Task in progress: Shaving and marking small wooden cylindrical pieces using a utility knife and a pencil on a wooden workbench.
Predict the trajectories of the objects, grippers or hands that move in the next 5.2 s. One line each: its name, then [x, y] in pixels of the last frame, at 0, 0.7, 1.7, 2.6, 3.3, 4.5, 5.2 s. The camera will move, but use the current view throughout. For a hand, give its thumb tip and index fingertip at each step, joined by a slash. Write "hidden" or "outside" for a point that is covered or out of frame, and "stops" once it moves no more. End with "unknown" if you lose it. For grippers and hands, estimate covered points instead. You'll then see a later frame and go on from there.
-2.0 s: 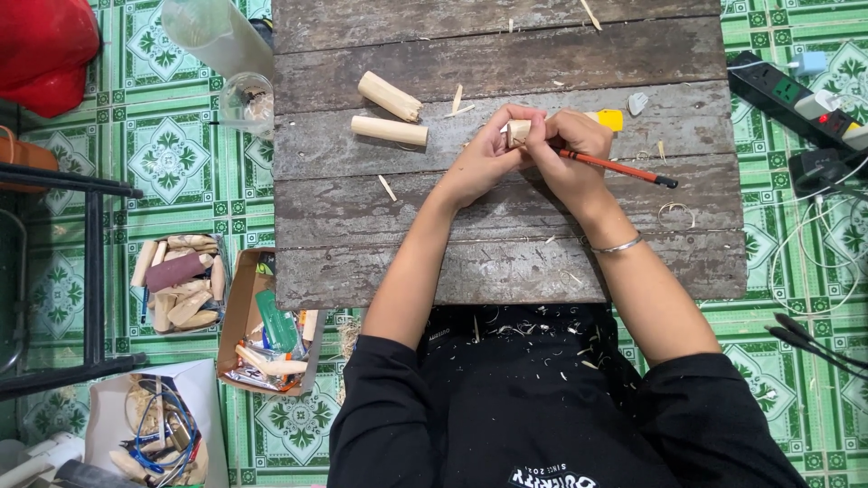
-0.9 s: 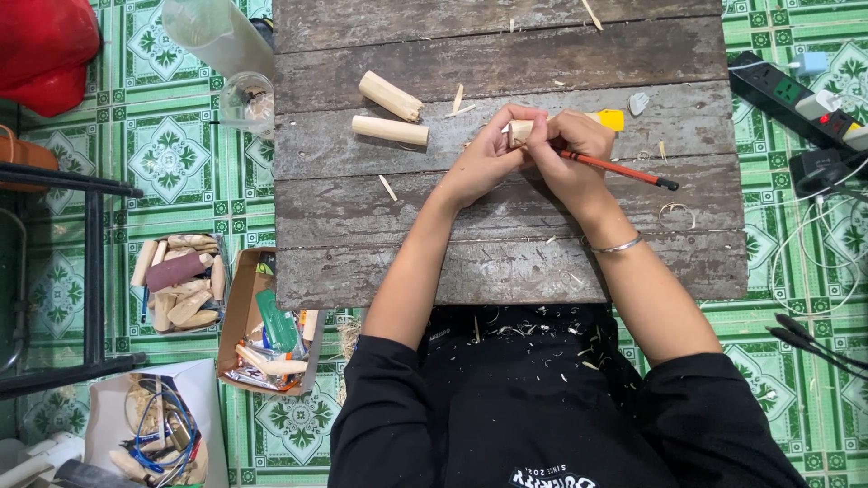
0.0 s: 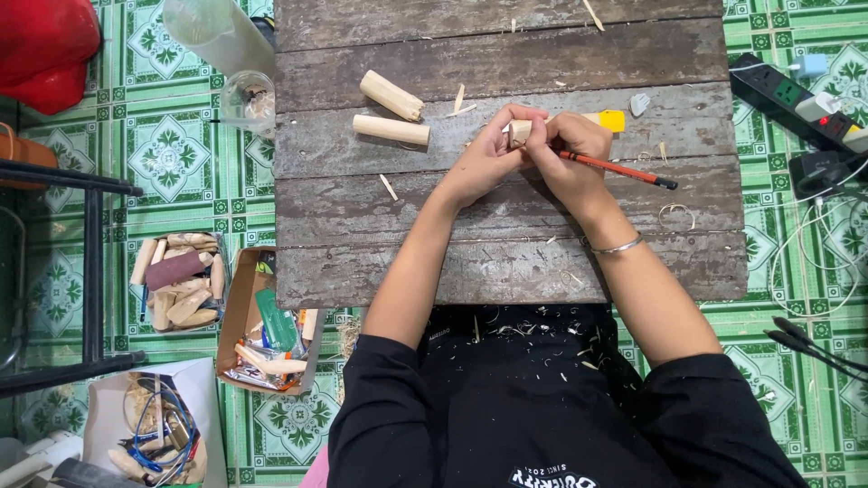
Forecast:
red and black pencil: [606, 165] [604, 165] [607, 163] [627, 154] [624, 153] [625, 156] [622, 161]
right hand: [533, 117]/[543, 150] [533, 118]/[542, 151] [538, 115]/[543, 149] [562, 102]/[567, 148] [561, 103]/[565, 150] [561, 104]/[568, 151] [554, 109]/[559, 154]

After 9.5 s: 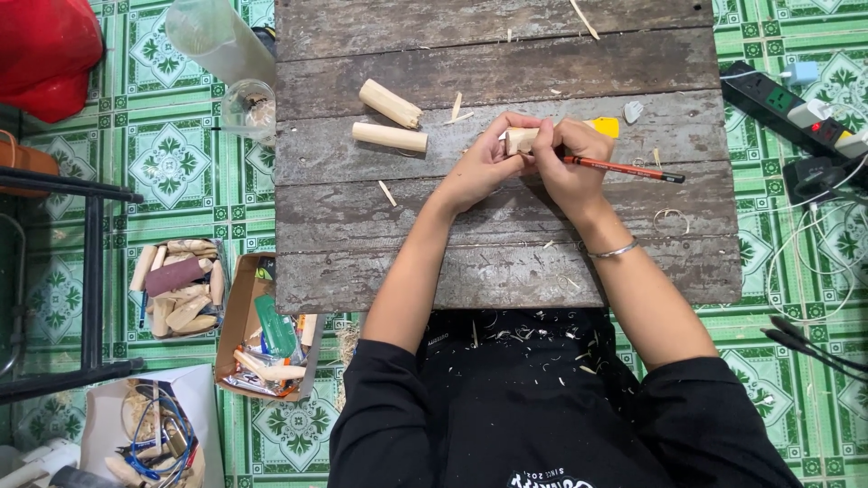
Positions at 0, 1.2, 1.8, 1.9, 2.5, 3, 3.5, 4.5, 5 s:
red and black pencil: [609, 165] [621, 163] [624, 161] [623, 161] [627, 161] [623, 162] [626, 160] [651, 157] [628, 155]
right hand: [545, 117]/[553, 162] [556, 107]/[571, 154] [559, 107]/[571, 154] [559, 106]/[571, 152] [566, 106]/[574, 153] [560, 107]/[574, 154] [565, 106]/[575, 154] [560, 105]/[572, 129] [546, 109]/[563, 146]

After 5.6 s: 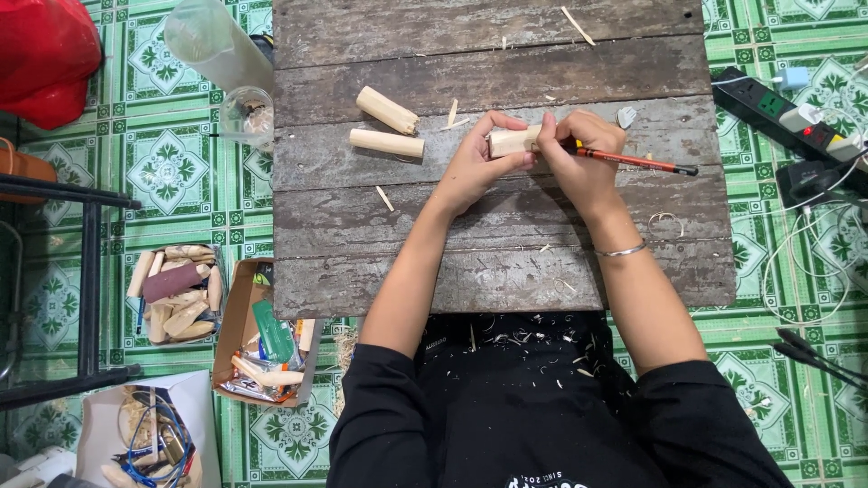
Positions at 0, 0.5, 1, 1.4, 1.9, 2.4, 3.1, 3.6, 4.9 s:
pale wooden cylinder with carved end: [521, 141] [521, 141] [522, 141] [521, 140] [517, 140] [547, 136] [502, 114] [534, 119] [556, 121]
red and black pencil: [618, 157] [623, 157] [620, 161] [619, 161] [613, 156] [638, 46] [518, 111] stops
left hand: [531, 157]/[522, 126] [531, 157]/[522, 125] [530, 158]/[522, 126] [529, 157]/[521, 124] [527, 156]/[519, 125] [539, 146]/[534, 124] [493, 125]/[496, 99] [531, 120]/[530, 103] [510, 83]/[559, 105]
right hand: [545, 111]/[561, 151] [551, 110]/[562, 149] [551, 111]/[563, 150] [553, 110]/[563, 151] [544, 114]/[556, 151] [623, 64]/[620, 78] [659, 199]/[658, 160] [688, 325]/[693, 312] [680, 332]/[689, 318]

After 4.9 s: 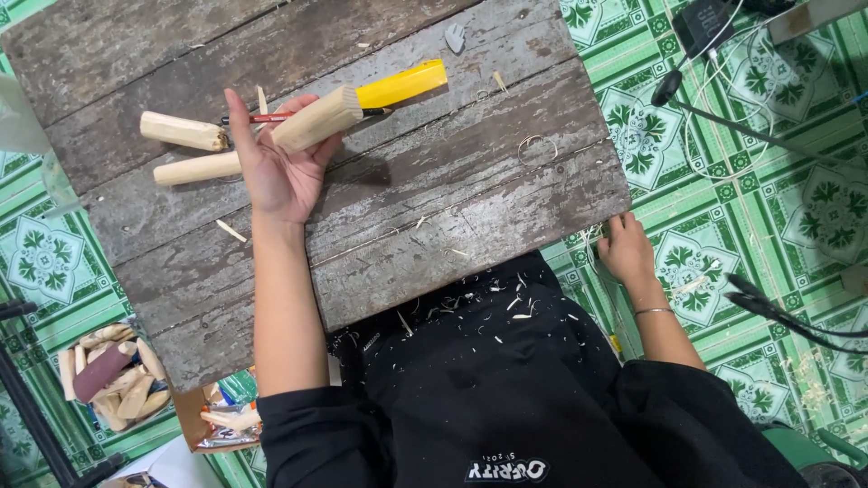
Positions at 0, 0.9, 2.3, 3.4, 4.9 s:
pale wooden cylinder with carved end: [316, 121] [337, 153] [312, 159] [314, 152] [319, 150]
red and black pencil: [301, 117] [301, 117] [428, 121] [436, 112] [435, 118]
left hand: [223, 106]/[310, 100] [243, 132]/[334, 129] [335, 175]/[312, 134] stops
right hand: [606, 239]/[611, 221] [379, 160]/[377, 135] [336, 104]/[369, 143] [349, 99]/[373, 137] [347, 100]/[373, 137]

